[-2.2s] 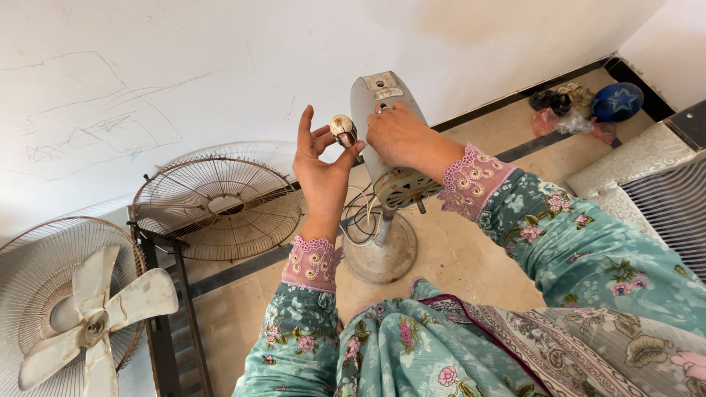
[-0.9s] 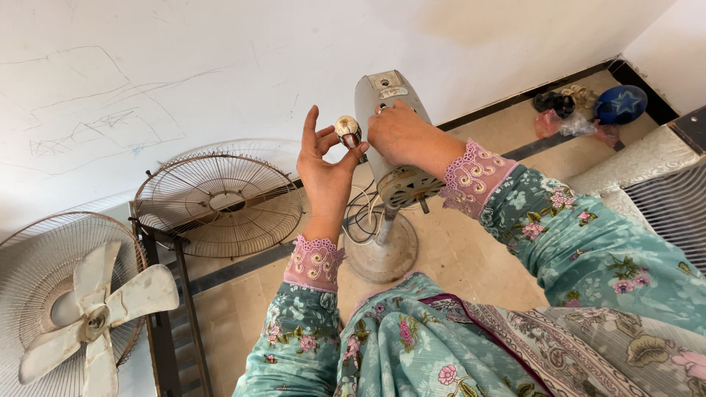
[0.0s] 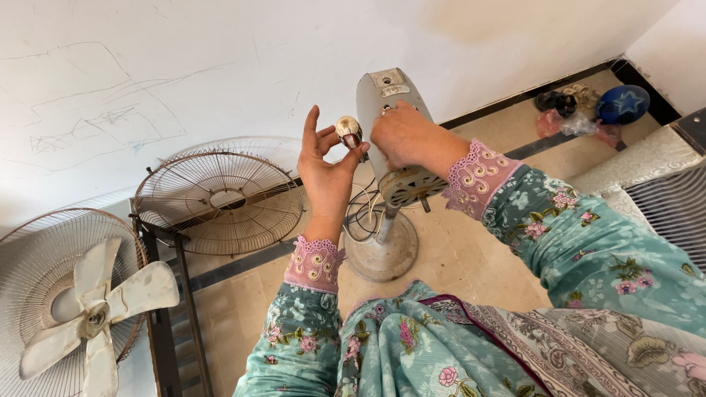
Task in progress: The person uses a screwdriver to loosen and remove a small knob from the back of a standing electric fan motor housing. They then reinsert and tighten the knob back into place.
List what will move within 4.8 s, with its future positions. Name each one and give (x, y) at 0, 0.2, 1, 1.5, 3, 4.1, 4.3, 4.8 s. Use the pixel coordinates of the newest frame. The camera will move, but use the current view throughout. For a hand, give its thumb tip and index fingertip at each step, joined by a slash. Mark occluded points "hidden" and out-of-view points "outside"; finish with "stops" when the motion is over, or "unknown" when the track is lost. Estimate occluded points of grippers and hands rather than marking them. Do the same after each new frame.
screwdriver with stars-and-stripes handle: (350, 132) (350, 133) (315, 148) (257, 184) (113, 240) (18, 166) (28, 193) (108, 232)
small dark screw: hidden hidden (343, 158) (280, 186) hidden hidden hidden hidden
left hand: (369, 147)/(316, 107) (370, 148)/(316, 108) (336, 161)/(276, 126) (278, 193)/(213, 165) (137, 248)/(58, 220) (48, 182)/outside (59, 206)/outside (126, 238)/(64, 213)
right hand: (396, 164)/(395, 153) (394, 162)/(392, 154) (351, 154)/(352, 145) (294, 186)/(295, 180) (194, 259)/(195, 252) (144, 267)/(134, 250) (156, 261)/(149, 251) (163, 257)/(149, 230)

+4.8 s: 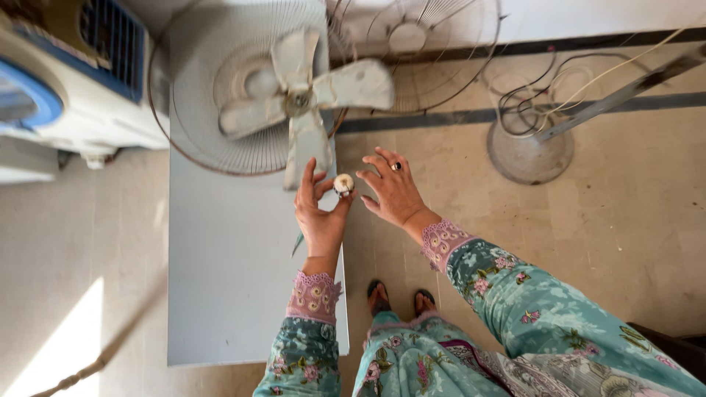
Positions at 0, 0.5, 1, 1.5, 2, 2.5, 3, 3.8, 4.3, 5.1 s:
screwdriver with stars-and-stripes handle: (344, 185) (411, 155) (557, 124) outside outside outside outside (656, 22) (489, 89) (366, 149)
metal handle bracket: outside outside outside outside outside outside (676, 6) (544, 23) (445, 77) (363, 143)
left hand: (356, 193)/(314, 158) (419, 168)/(383, 115) (563, 142)/(536, 67) outside outside outside outside (658, 46)/outside (499, 103)/(449, 40) (374, 159)/(319, 116)
right hand: (366, 200)/(362, 174) (427, 164)/(428, 132) (579, 128)/(601, 82) outside outside outside outside (694, 9)/outside (523, 74)/(517, 61) (396, 148)/(392, 139)

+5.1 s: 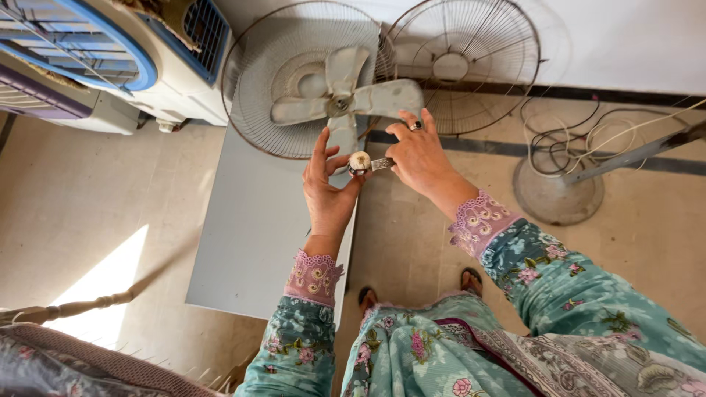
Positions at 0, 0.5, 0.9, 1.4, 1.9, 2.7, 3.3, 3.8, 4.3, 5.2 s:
screwdriver with stars-and-stripes handle: (360, 163) (323, 165) (331, 175) (328, 202) (336, 223) (498, 247) outside outside hidden outside
metal handle bracket: (377, 164) (340, 186) hidden hidden hidden hidden hidden hidden hidden hidden
left hand: (366, 173)/(326, 130) (333, 171)/(289, 133) (339, 182)/(297, 140) (337, 208)/(292, 164) (346, 229)/(311, 189) (502, 260)/(492, 201) outside outside outside outside
right hand: (393, 171)/(391, 162) (348, 185)/(349, 183) (342, 195)/(336, 184) (336, 208)/(330, 197) (356, 224)/(351, 202) (523, 249)/(537, 224) outside outside unknown

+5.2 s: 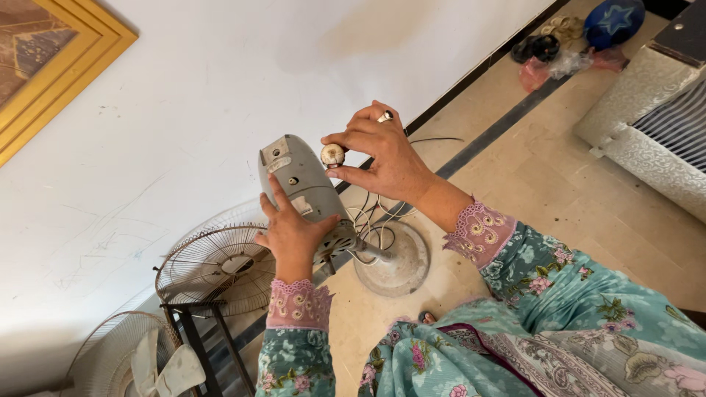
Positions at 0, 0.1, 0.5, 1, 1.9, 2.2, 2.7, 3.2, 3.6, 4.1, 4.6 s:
screwdriver with stars-and-stripes handle: (333, 156) (331, 158) (309, 194) (308, 209) (330, 241) (336, 272) (341, 295) (356, 293) (354, 297) (348, 286) (350, 285)
grey pedestal fan motor housing: (302, 195) (298, 196) (269, 218) (254, 217) (293, 220) (302, 225) (314, 224) (351, 205) stops
left hand: (340, 221)/(265, 174) (333, 227)/(261, 178) (290, 264)/(228, 204) (283, 262)/(209, 216) (276, 277)/(255, 195) (275, 271)/(270, 186) (266, 215)/(294, 170) (336, 279)/(315, 256) (371, 317)/(313, 288) (360, 310)/(299, 300) (360, 308)/(312, 305)
right hand: (329, 178)/(325, 144) (327, 183)/(323, 149) (311, 215)/(301, 188) (314, 225)/(302, 202) (338, 253)/(328, 229) (346, 288)/(333, 265) (352, 307)/(334, 290) (361, 302)/(351, 296) (356, 314)/(353, 304) (356, 298)/(341, 298) (355, 290)/(344, 290)

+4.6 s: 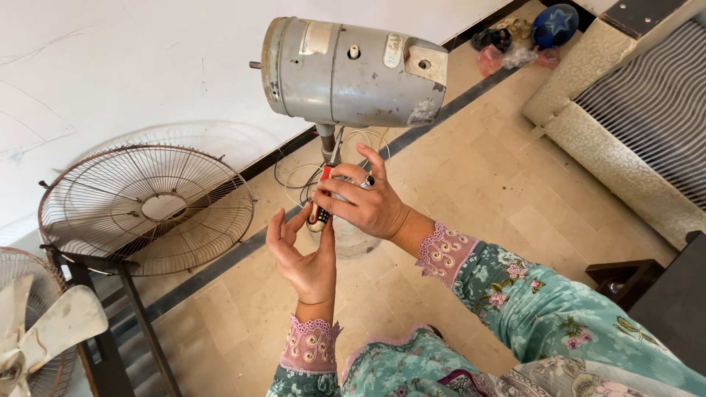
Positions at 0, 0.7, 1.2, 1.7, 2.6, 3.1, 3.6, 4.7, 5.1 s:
left hand: (330, 221)/(281, 211) (324, 221)/(287, 208) (324, 219)/(288, 205) (324, 217)/(290, 206) (322, 221)/(291, 213) (321, 222)/(298, 215) (322, 224)/(312, 218) (328, 223)/(298, 214) (328, 224)/(295, 214)

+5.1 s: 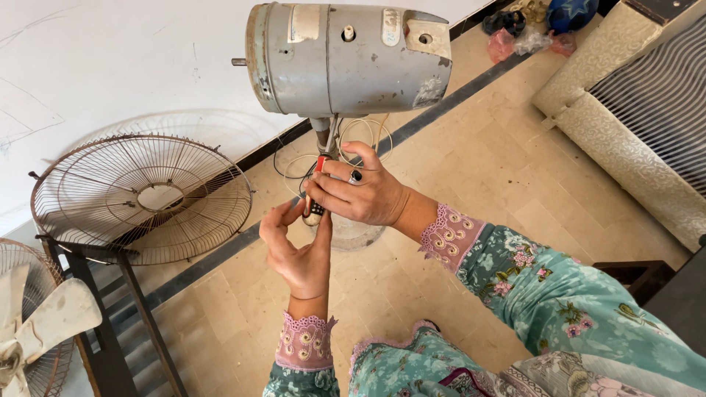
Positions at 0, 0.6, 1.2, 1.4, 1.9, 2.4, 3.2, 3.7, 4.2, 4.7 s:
screwdriver with stars-and-stripes handle: (319, 185) (325, 188) (324, 188) (323, 189) (320, 191) (319, 189) (321, 189) (326, 192) (329, 189) (333, 193)
left hand: (326, 215)/(292, 205) (332, 215)/(308, 207) (332, 214)/(310, 208) (330, 212)/(311, 208) (328, 215)/(272, 206) (326, 210)/(272, 203) (329, 209)/(291, 203) (333, 209)/(298, 203) (332, 207)/(310, 200) (338, 213)/(316, 207)
right hand: (316, 187)/(310, 188) (324, 184)/(320, 189) (324, 187)/(324, 192) (323, 186)/(322, 188) (321, 190)/(310, 187) (316, 183)/(310, 189) (325, 186)/(320, 182) (326, 187)/(323, 190) (328, 184)/(324, 183) (332, 186)/(331, 193)

